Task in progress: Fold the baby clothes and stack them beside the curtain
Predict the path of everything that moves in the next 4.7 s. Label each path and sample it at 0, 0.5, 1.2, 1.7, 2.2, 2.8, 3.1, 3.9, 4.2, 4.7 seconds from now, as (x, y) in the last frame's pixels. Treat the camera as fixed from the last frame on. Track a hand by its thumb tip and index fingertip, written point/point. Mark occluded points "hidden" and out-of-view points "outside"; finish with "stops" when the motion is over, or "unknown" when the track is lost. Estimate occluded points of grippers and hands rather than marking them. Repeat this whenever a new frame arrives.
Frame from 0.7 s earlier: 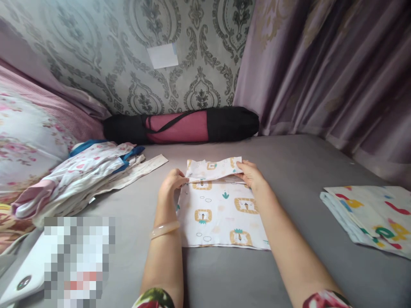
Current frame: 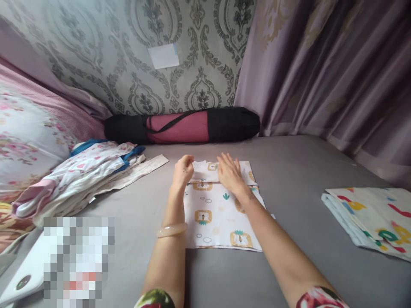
left hand: (190, 162)/(195, 158) (201, 169)/(199, 165) (199, 168)/(199, 160) (206, 170)/(197, 164) (197, 167)/(193, 161) (198, 168)/(191, 163) (201, 168)/(194, 162) (203, 172)/(198, 166) (204, 196)/(202, 182) (205, 203)/(201, 191)
right hand: (220, 166)/(218, 158) (206, 177)/(204, 168) (216, 168)/(220, 160) (221, 171)/(227, 162) (233, 163)/(241, 158) (235, 165)/(243, 160) (224, 166)/(229, 158) (218, 172)/(223, 163) (218, 172)/(223, 163) (213, 173)/(216, 164)

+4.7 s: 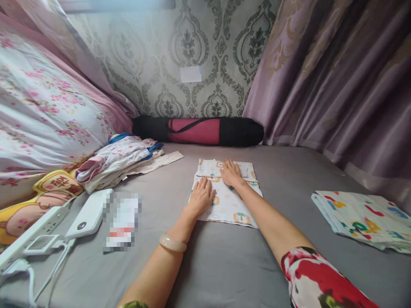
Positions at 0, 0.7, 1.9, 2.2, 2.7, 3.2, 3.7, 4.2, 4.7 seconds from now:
left hand: (214, 191)/(210, 182) (204, 185)/(203, 178) (202, 184)/(194, 175) (202, 184)/(193, 175) (205, 186)/(201, 175) (212, 190)/(210, 180) (212, 191)/(210, 182) stops
right hand: (221, 169)/(224, 162) (205, 163)/(204, 163) (196, 165)/(198, 158) (194, 167)/(197, 160) (209, 166)/(212, 159) (211, 169)/(213, 163) (227, 171)/(231, 165) (240, 176)/(242, 168) (240, 185)/(240, 174)

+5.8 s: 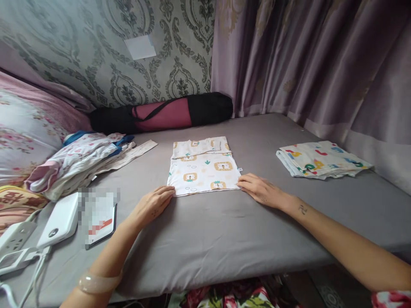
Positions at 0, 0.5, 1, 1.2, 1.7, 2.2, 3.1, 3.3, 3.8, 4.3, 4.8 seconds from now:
white lion-print baby garment: (203, 166) (203, 166) (204, 166) (203, 164) (203, 162) (203, 156) (203, 152) stops
left hand: (171, 197)/(177, 194) (171, 192)/(177, 190) (169, 191)/(180, 187) (167, 187)/(177, 183) (169, 181)/(175, 180) (171, 156)/(173, 159) (174, 146)/(176, 145) (174, 146)/(176, 146) (175, 147)/(175, 149) (173, 148)/(172, 150) (193, 147)/(193, 143)
right hand: (244, 188)/(236, 190) (240, 183)/(234, 184) (248, 181)/(231, 180) (251, 177)/(233, 175) (245, 172)/(233, 173) (232, 145)/(229, 146) (227, 137)/(226, 137) (227, 137)/(226, 137) (226, 139)/(229, 140) (228, 137)/(228, 142) (210, 143)/(209, 139)

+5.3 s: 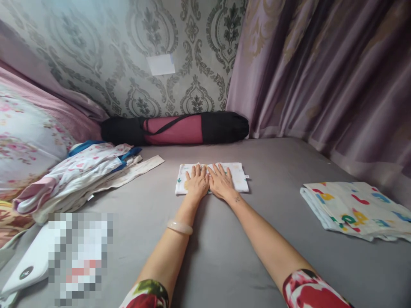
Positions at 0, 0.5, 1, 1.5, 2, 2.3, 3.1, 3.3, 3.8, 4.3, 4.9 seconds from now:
left hand: (207, 175)/(204, 166) (203, 174)/(196, 166) (188, 172)/(182, 167) (202, 169)/(197, 162) (211, 175)/(209, 168) (210, 174)/(208, 167) (209, 173)/(206, 165) (208, 170)/(204, 162) (206, 173)/(201, 165) (199, 170)/(193, 163) (197, 170)/(191, 166)
right hand: (210, 178)/(208, 167) (213, 175)/(215, 166) (229, 171)/(236, 164) (219, 170)/(221, 161) (214, 175)/(212, 167) (214, 175)/(213, 167) (213, 174)/(212, 165) (219, 170)/(220, 161) (219, 172)/(221, 164) (226, 168)/(229, 161) (226, 169)/(229, 163)

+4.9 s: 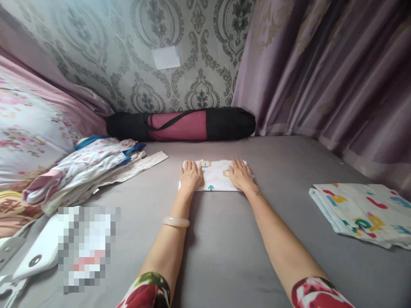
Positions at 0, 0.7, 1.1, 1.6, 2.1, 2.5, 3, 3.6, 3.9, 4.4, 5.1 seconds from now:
white lion-print baby garment: (215, 175) (215, 175) (215, 175) (216, 176) (216, 175) (216, 175) (215, 175) (215, 176) (214, 176) (214, 176) (222, 157)
left hand: (200, 167)/(194, 162) (193, 169)/(188, 163) (203, 168)/(198, 161) (206, 170)/(202, 163) (215, 173)/(211, 165) (213, 171)/(211, 164) (201, 168)/(202, 163) (202, 167)/(201, 162) (196, 163)/(200, 163) (196, 164)/(197, 163) (193, 151)/(193, 150)

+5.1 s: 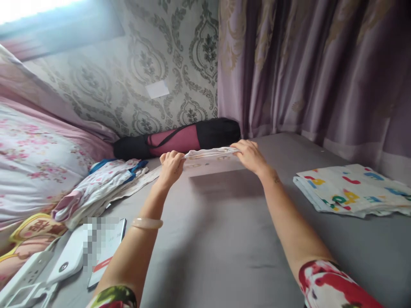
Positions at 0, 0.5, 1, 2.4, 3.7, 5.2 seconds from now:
white lion-print baby garment: (209, 160) (211, 192) (211, 198) stops
left hand: (184, 159)/(185, 158) (181, 215)/(195, 204) (180, 223)/(194, 218) (198, 194)/(195, 188) (189, 191)/(192, 187) (168, 184)/(176, 186)
right hand: (236, 151)/(229, 148) (243, 201)/(234, 200) (253, 206)/(236, 205) (224, 187)/(227, 177) (207, 194)/(211, 183) (183, 200)/(188, 189)

